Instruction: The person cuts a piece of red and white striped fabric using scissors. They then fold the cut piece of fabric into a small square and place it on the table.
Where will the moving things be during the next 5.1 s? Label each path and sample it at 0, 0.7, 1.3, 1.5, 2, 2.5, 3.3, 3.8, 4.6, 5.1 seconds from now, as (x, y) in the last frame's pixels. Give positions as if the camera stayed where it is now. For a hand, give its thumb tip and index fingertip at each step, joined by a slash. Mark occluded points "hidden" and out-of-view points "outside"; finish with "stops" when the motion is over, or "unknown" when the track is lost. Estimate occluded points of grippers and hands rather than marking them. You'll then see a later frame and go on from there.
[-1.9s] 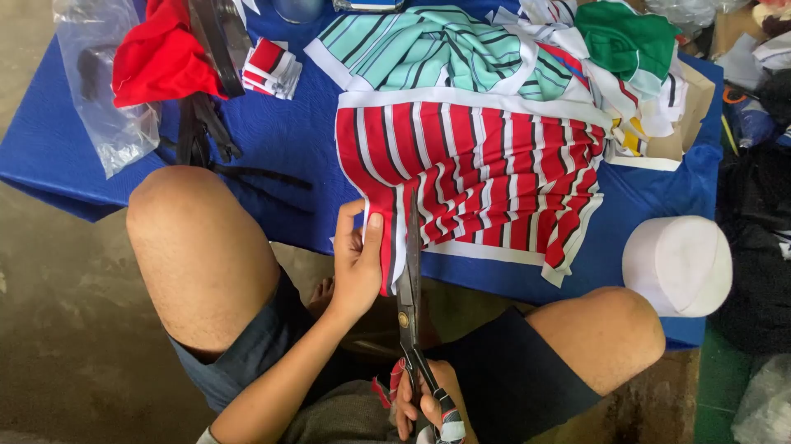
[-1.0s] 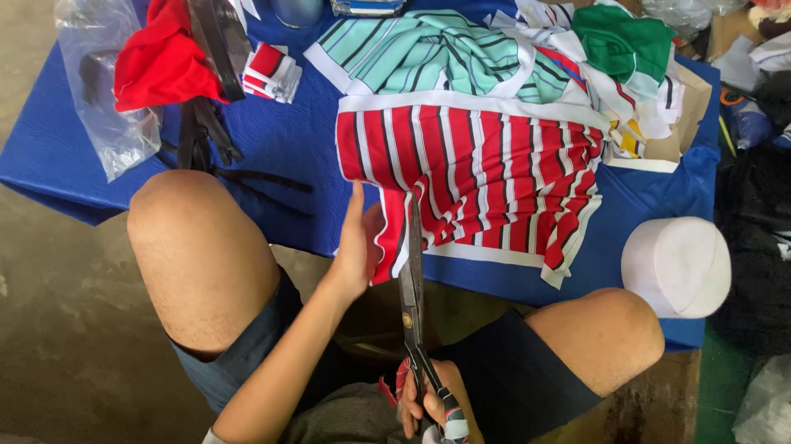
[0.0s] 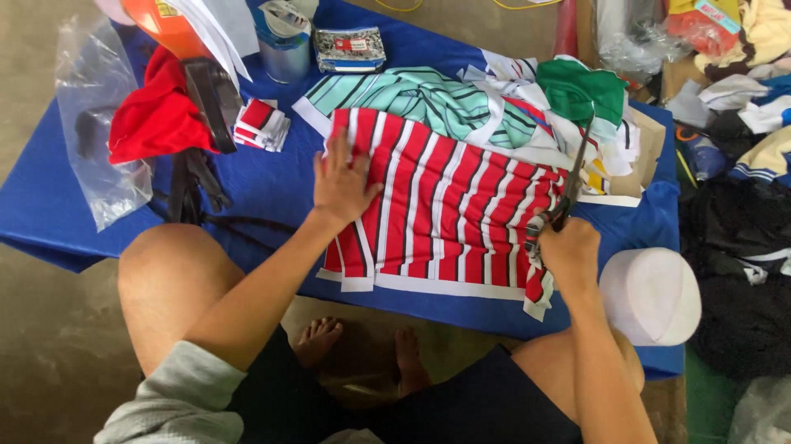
red and white striped fabric: (442, 203) (440, 220) (444, 217) (448, 191) (461, 170) (459, 185) (464, 186) stops
large scissors with cloth-wrapped handles: (569, 191) (534, 244) (534, 244) (534, 244) (534, 244) (534, 244) (549, 227) (572, 218) (429, 292) (372, 285)
left hand: (382, 185)/(368, 157) (365, 181)/(364, 168) (383, 197)/(373, 192) (396, 112)/(397, 111) (426, 133)/(420, 97) (374, 197)/(352, 160) (356, 213)/(350, 209) (364, 191)/(354, 186) (366, 181)/(366, 184) (365, 187)/(365, 191)
right hand: (548, 226)/(548, 242) (497, 187)/(504, 178) (490, 152)/(489, 158) (532, 85)/(523, 84) (461, 144)/(493, 104) (444, 275)/(449, 232) (529, 238)/(539, 252) (571, 212)/(574, 231) (431, 339)/(427, 349) (387, 322)/(366, 340)

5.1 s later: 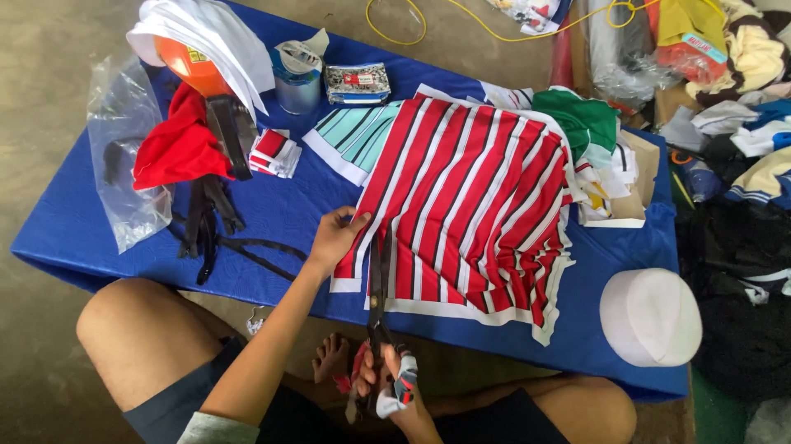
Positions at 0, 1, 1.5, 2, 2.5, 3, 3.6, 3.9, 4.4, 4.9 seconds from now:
large scissors with cloth-wrapped handles: (376, 308) (376, 285) (375, 286) (373, 286) (373, 286) (375, 288) (376, 287) (376, 288) (380, 295) (389, 296)
left hand: (369, 214)/(368, 217) (368, 225)/(370, 229) (372, 231)/(374, 234) (372, 233)/(374, 233) (372, 232)/(373, 236) (373, 235)/(374, 240) (372, 234)/(374, 239) (372, 234)/(374, 239) (373, 217)/(373, 238) (394, 209)/(378, 226)
right hand: (390, 346)/(369, 364) (367, 311)/(362, 333) (363, 314)/(360, 336) (360, 313)/(359, 338) (358, 316)/(359, 338) (361, 321)/(360, 339) (360, 323)/(361, 341) (361, 320)/(359, 333) (366, 324)/(369, 346) (374, 324)/(377, 349)

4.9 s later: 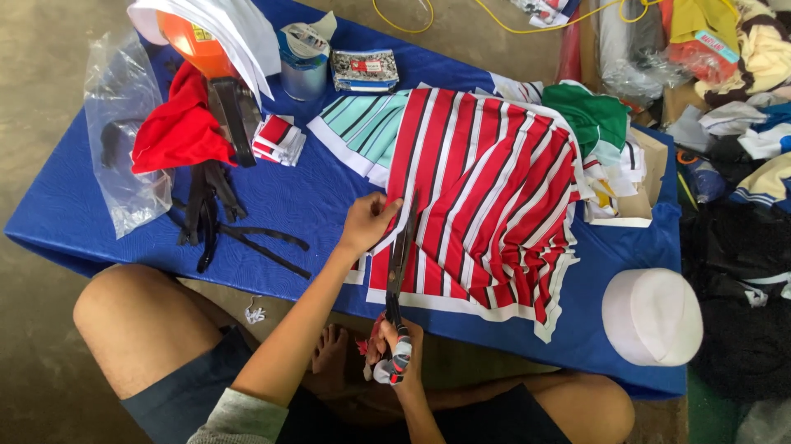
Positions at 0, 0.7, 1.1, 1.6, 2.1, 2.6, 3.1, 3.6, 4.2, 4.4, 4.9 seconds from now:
left hand: (401, 201)/(384, 218) (392, 212)/(389, 215) (394, 214)/(390, 219) (392, 215)/(390, 220) (394, 216)/(389, 221) (394, 218)/(389, 222) (394, 219)/(391, 221) (394, 220)/(389, 224) (395, 220)/(390, 224) (395, 220)/(390, 224) (391, 212)/(387, 224)

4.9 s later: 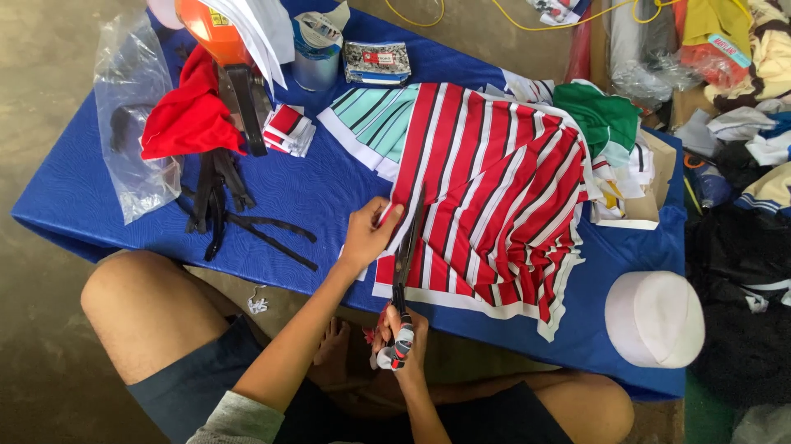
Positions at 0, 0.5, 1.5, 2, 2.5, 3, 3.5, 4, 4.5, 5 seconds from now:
left hand: (400, 207)/(395, 219) (416, 184)/(409, 193) (400, 194)/(404, 197) (400, 198)/(405, 198) stops

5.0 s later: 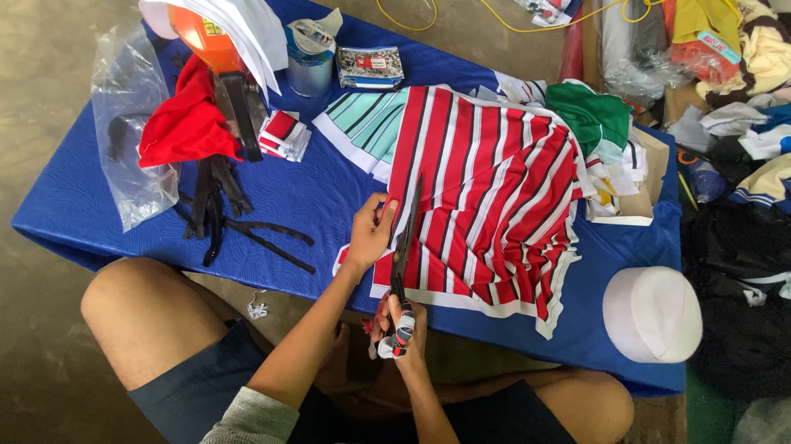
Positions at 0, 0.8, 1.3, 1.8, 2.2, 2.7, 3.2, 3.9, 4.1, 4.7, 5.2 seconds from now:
large scissors with cloth-wrapped handles: (398, 263) (399, 260) (401, 253) (402, 253) (403, 252) (402, 253) (408, 258) (412, 255) stops
left hand: (395, 203)/(399, 203) (396, 204)/(400, 205) (396, 203)/(400, 204) (397, 204)/(401, 204) (397, 204)/(402, 207) (395, 206)/(399, 209) (412, 166)/(414, 180) (413, 192)/(417, 194) (412, 197)/(415, 198) (422, 198)/(420, 199) (420, 199)/(418, 201)
right hand: (389, 294)/(384, 317) (394, 293)/(384, 312) (395, 287)/(387, 308) (394, 288)/(387, 312) (398, 287)/(389, 308) (392, 286)/(385, 307) (395, 295)/(397, 316) (410, 324)/(409, 302) (407, 306)/(402, 309) (397, 309)/(397, 302) (391, 318)/(397, 306)

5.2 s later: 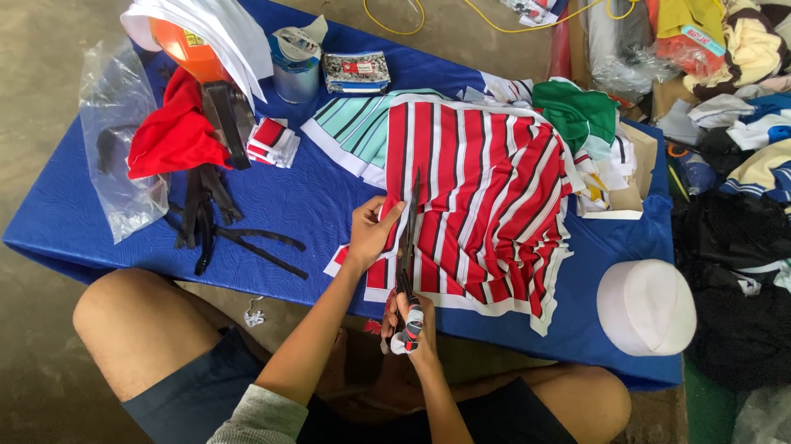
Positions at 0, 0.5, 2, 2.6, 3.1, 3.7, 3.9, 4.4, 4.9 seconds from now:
right hand: (384, 321)/(389, 309) (381, 332)/(387, 307) (393, 294)/(391, 314) (385, 311)/(392, 310) (384, 318)/(389, 309) (390, 291)/(388, 311) (382, 302)/(387, 310) (394, 295)/(389, 309) (395, 294)/(389, 310)

